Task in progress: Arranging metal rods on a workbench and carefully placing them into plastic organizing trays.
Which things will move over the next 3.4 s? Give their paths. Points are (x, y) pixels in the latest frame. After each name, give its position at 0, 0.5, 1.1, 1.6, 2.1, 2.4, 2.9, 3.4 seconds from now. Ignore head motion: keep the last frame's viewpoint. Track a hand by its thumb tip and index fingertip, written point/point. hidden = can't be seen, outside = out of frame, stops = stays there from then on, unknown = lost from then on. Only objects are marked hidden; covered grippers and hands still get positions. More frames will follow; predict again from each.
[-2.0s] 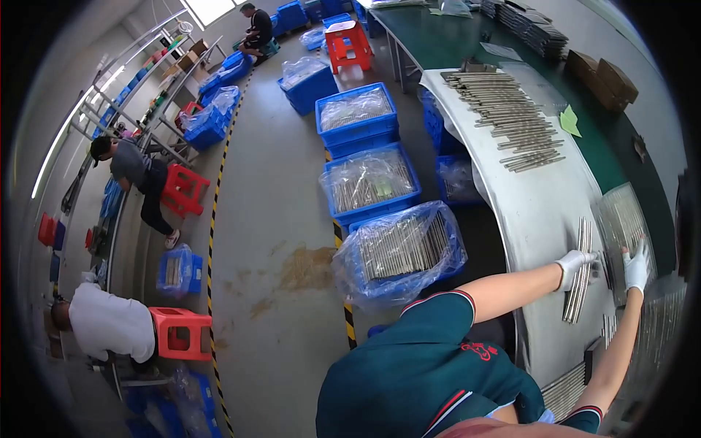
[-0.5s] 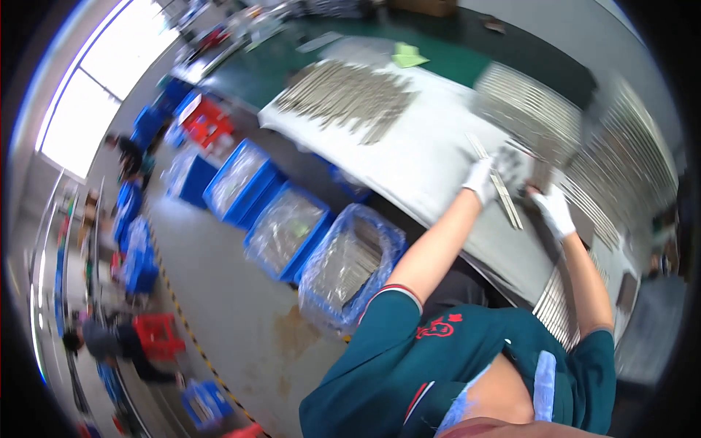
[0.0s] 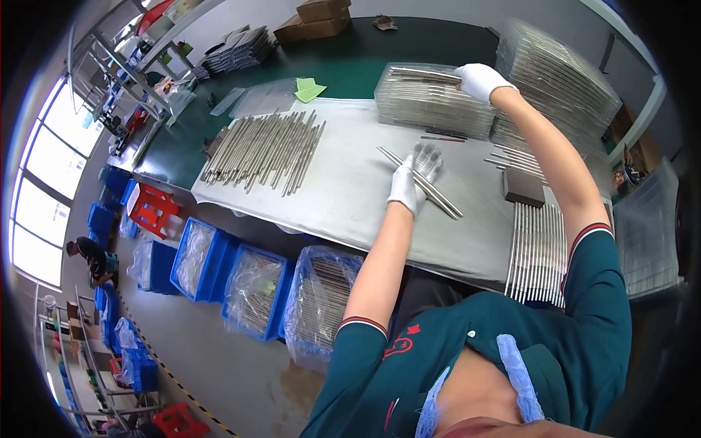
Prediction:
small bunch of metal rods: (421, 183) (421, 183) (421, 183) (424, 183) (425, 162) (440, 151) (441, 65) (434, 72)
right hand: (459, 84)/(458, 79) (455, 88)/(453, 83) (447, 85)/(444, 75) (431, 75)/(432, 67) (431, 178)/(430, 185) (446, 169)/(445, 166) (459, 70)/(452, 64) (448, 75)/(445, 68)

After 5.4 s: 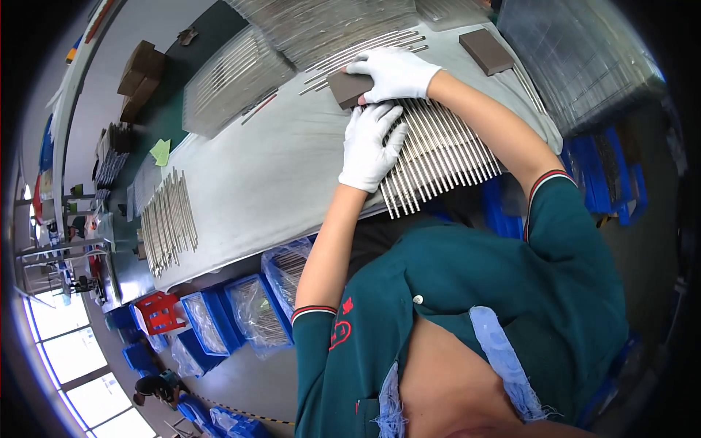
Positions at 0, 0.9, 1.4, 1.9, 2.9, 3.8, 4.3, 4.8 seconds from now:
large bundle of metal rods: (433, 153) (406, 128) (361, 155) (343, 167) (346, 166) (373, 165) stops
dark brown rectangular block: (352, 88) (450, 43) stops
left hand: (407, 131)/(399, 112) (442, 199)/(426, 145) (358, 230)/(327, 187) (344, 226)/(311, 191) (369, 244)/(359, 203) (362, 120)/(349, 99) (360, 118)/(346, 99) (358, 116)/(346, 100)
right hand: (364, 95)/(351, 62) (455, 185)/(426, 137) (371, 214)/(334, 172) (355, 116)/(336, 83) (337, 161)/(311, 138) (368, 113)/(361, 92) (364, 112)/(359, 90) (366, 112)/(364, 88)

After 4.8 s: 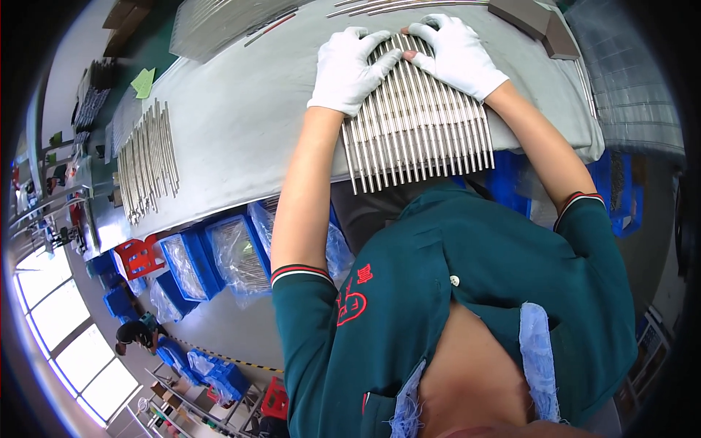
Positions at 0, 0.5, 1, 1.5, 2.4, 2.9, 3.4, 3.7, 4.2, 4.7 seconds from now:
large bundle of metal rods: (414, 115) (409, 104) (393, 117) (395, 127) (411, 126) (372, 33) (328, 38) (330, 62) (379, 137) (391, 121)
left hand: (397, 56)/(384, 34) (421, 136)/(402, 83) (368, 80)/(354, 50) (374, 73)/(361, 52) (395, 149)/(417, 131) (398, 27)/(379, 0) (357, 28)/(338, 16) (376, 74)/(355, 48) (401, 132)/(387, 108) (410, 131)/(397, 105)
right hand: (408, 53)/(409, 26) (439, 151)/(412, 98) (377, 70)/(368, 40) (382, 63)/(381, 44) (475, 133)/(435, 108) (392, 25)/(368, 24) (335, 102)/(322, 69) (347, 121)/(317, 93) (366, 133)/(341, 114) (367, 126)/(346, 104)

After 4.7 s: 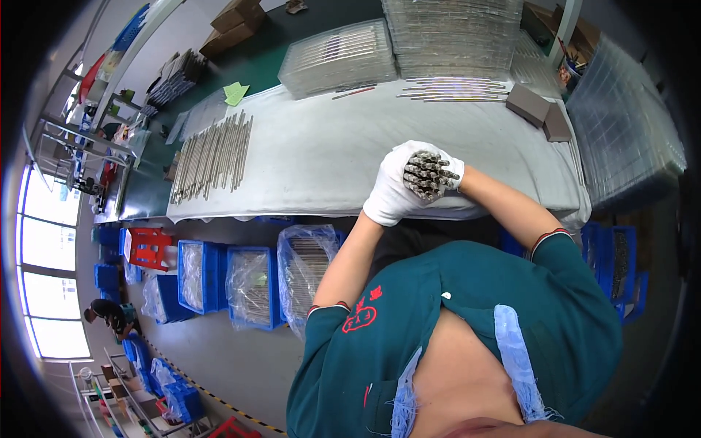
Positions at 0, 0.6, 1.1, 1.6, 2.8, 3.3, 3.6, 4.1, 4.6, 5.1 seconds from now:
large bundle of metal rods: (427, 176) (372, 127) (456, 177) (392, 110) (401, 152) (401, 148) (372, 109) (439, 137) (427, 168) (419, 133)
left hand: (440, 179)/(435, 158) (379, 105)/(374, 103) (450, 186)/(463, 146) (410, 112)/(399, 96) (421, 161)/(419, 140) (420, 158)/(417, 137) (394, 107)/(388, 95) (434, 165)/(434, 133) (412, 172)/(417, 141) (444, 153)/(406, 95)
right hand: (408, 183)/(397, 162) (391, 172)/(390, 150) (471, 201)/(470, 202) (423, 94)/(397, 100) (391, 165)/(384, 150) (390, 163)/(383, 148) (383, 157)/(379, 134) (441, 118)/(418, 165) (448, 189)/(423, 189) (408, 176)/(395, 148)

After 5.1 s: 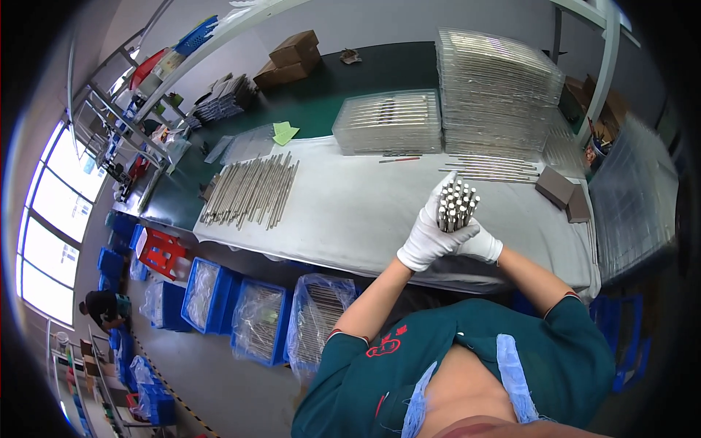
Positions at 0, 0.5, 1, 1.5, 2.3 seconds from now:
large bundle of metal rods: (456, 208) (424, 186) (392, 185) stops
left hand: (477, 230)/(452, 172) (433, 164)/(428, 163) (373, 162)/(385, 160) (382, 165)/(386, 168) (382, 162)/(387, 167)
right hand: (439, 246)/(430, 218) (420, 210)/(420, 208) (402, 172)/(411, 166) (401, 89)/(400, 82) (401, 148)/(392, 133)

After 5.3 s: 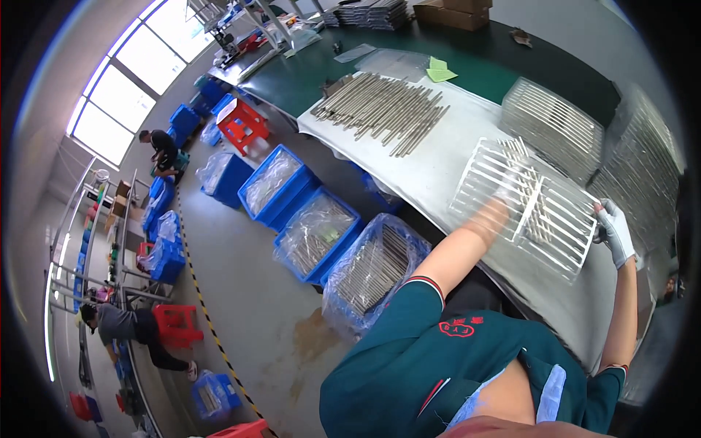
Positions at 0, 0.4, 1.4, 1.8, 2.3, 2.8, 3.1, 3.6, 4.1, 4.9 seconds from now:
clear plastic rod tray: (526, 208) (505, 189) (569, 74) (538, 70) (541, 104) (534, 103) (549, 114) (547, 120) (546, 116) (542, 116)
left hand: (521, 157)/(529, 165) (526, 165)/(529, 167) (537, 162)/(538, 165) (541, 163)/(541, 165) (540, 164)/(540, 165) (529, 164)/(530, 171) (534, 168)/(535, 175) stops
right hand: (594, 206)/(594, 202) (517, 268)/(525, 240) (571, 78)/(568, 62) (557, 79)/(555, 71) (552, 105)/(552, 99) (539, 101)/(540, 94) (547, 121)/(548, 119) (565, 107)/(572, 89) (563, 110)/(571, 100) (564, 140)/(572, 122)

